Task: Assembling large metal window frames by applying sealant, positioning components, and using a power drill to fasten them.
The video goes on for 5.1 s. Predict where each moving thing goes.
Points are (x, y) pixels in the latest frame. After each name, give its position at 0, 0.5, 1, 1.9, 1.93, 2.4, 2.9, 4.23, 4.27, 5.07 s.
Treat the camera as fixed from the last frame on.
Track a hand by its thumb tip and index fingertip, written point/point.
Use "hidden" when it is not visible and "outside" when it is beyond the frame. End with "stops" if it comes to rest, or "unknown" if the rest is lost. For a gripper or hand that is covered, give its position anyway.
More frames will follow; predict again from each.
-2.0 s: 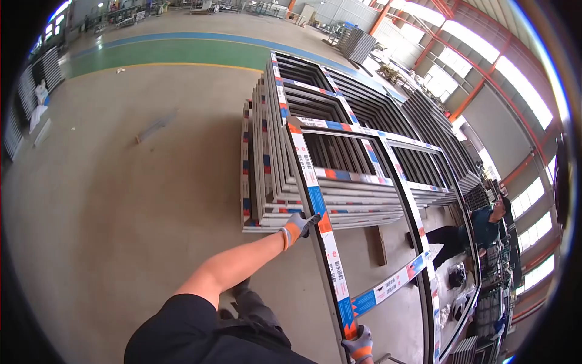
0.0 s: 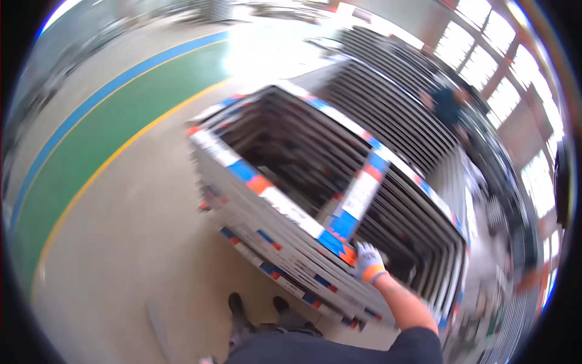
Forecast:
large taped metal window frame: (373, 150) (403, 154) (403, 154) hidden hidden hidden hidden hidden hidden hidden
left hand: (209, 350)/(206, 347) (290, 230)/(290, 235) (309, 322)/(305, 319) outside outside outside outside outside outside unknown
right hand: (349, 267)/(357, 246) outside outside outside outside outside outside unknown

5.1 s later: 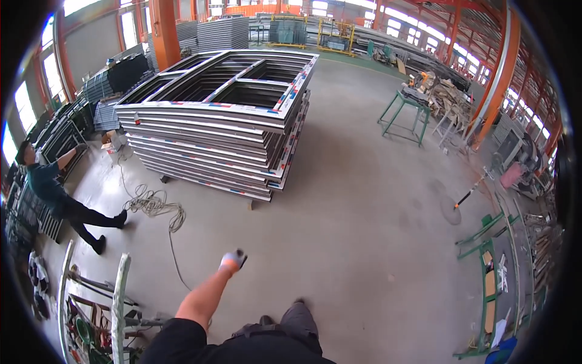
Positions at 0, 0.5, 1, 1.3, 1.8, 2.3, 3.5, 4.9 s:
large taped metal window frame: (223, 77) (223, 77) (233, 72) (217, 85) (158, 150) (112, 255) hidden (64, 316)
left hand: (243, 258)/(237, 254) (285, 116)/(274, 106) (282, 124)/(274, 121) (280, 160)/(268, 152) (234, 291)/(221, 275) outside unknown
right hand: (333, 344)/(332, 346) (355, 273)/(351, 276) (343, 251)/(341, 257) (326, 216)/(324, 219) (287, 158)/(274, 161) (269, 168)/(258, 173) outside outside

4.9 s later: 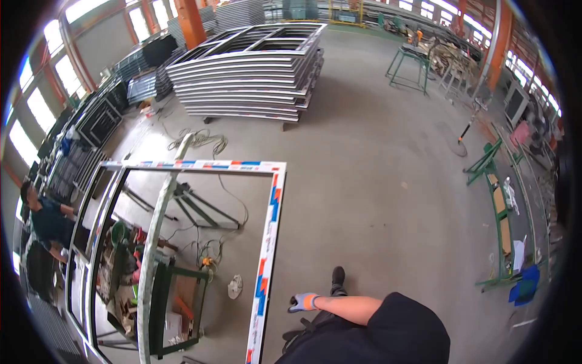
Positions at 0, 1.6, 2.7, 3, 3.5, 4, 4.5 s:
left hand: outside (249, 186)/(245, 190) (195, 139)/(196, 143) (196, 138)/(200, 140) (163, 152)/(166, 155) (156, 157)/(159, 158) (165, 157)/(168, 159)
right hand: (289, 310)/(295, 304) (352, 157)/(356, 161) (254, 109)/(258, 110) (212, 97)/(213, 97) (193, 113)/(195, 113) (155, 134)/(158, 135) (135, 151)/(135, 154)

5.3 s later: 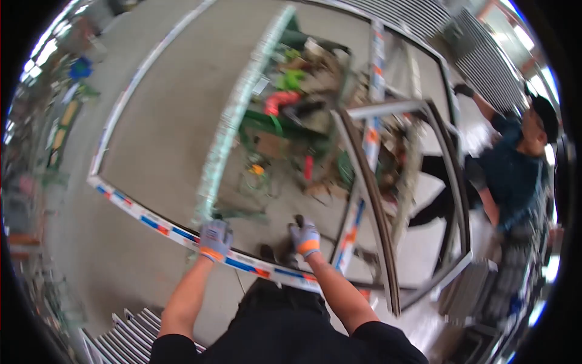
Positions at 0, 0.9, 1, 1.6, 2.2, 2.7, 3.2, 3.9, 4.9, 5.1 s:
large taped metal window frame: (291, 127) (272, 111) (269, 122) (293, 144) stops
caulking gun with red handle: (308, 167) (333, 175) (322, 184) (343, 297) outside outside outside (393, 363) (394, 268) (391, 237)
left hand: (233, 236)/(228, 230) (244, 237)/(240, 231) (238, 241)/(232, 232) (310, 254)/(315, 259) (379, 350)/(377, 353) (387, 348)/(382, 353) (390, 346)/(385, 351) (392, 325)/(391, 331) (391, 223)/(394, 237) (385, 195)/(392, 208)
right hand: (294, 226)/(301, 219) (326, 186)/(327, 182) (318, 183)/(319, 183) (328, 327)/(331, 326) outside outside outside outside (366, 312)/(373, 301) (370, 285)/(374, 275)

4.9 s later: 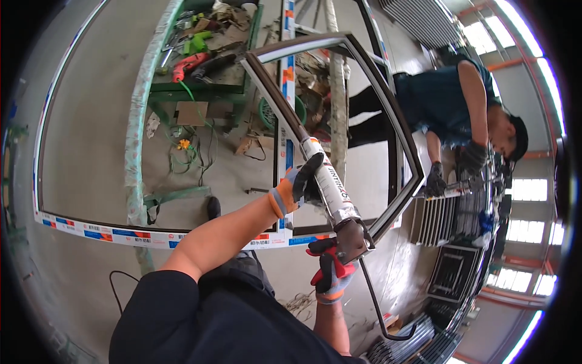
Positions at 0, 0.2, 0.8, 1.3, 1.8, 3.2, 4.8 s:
caulking gun with red handle: (335, 200) (313, 164) (271, 97) (277, 177) (310, 304) (208, 140) (238, 131)
left hand: (319, 153)/(328, 168) (303, 125)/(316, 138) (272, 68)/(288, 79) (241, 118)/(254, 119) (234, 224)/(246, 220) (164, 225)/(159, 217) (162, 203)/(153, 195)
right hand: (323, 257)/(326, 243) (315, 226)/(316, 214) (284, 149)/(282, 146) (283, 217)/(283, 213) (319, 295)/(292, 298) (235, 125)/(237, 134) (293, 298)/(292, 298)

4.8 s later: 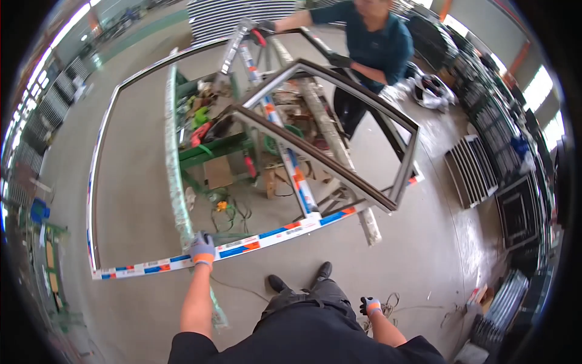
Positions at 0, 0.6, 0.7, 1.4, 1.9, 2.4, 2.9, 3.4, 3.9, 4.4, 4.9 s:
small brown window sash frame: (332, 130) (332, 130) (332, 130) (337, 130) (321, 131) (318, 134) (334, 82) (358, 95) (333, 135) (317, 141) (312, 141)
left hand: (208, 236)/(199, 233) (302, 259)/(296, 255) (321, 264)/(315, 261) (370, 236)/(367, 233) (375, 225)/(371, 224) (386, 203)/(383, 200) (416, 166)/(403, 155) (430, 159)/(422, 135) (400, 189)/(389, 177) (380, 192)/(376, 181) (376, 196)/(369, 185)
right hand: (358, 295)/(358, 297) (394, 290)/(392, 293) (401, 272)/(399, 274) (408, 180)/(405, 169) (395, 178)/(395, 177) (396, 186)/(393, 182) (432, 156)/(430, 147) (433, 150)/(429, 145) (421, 177)/(420, 165) (397, 175)/(399, 173) (388, 177)/(392, 177)

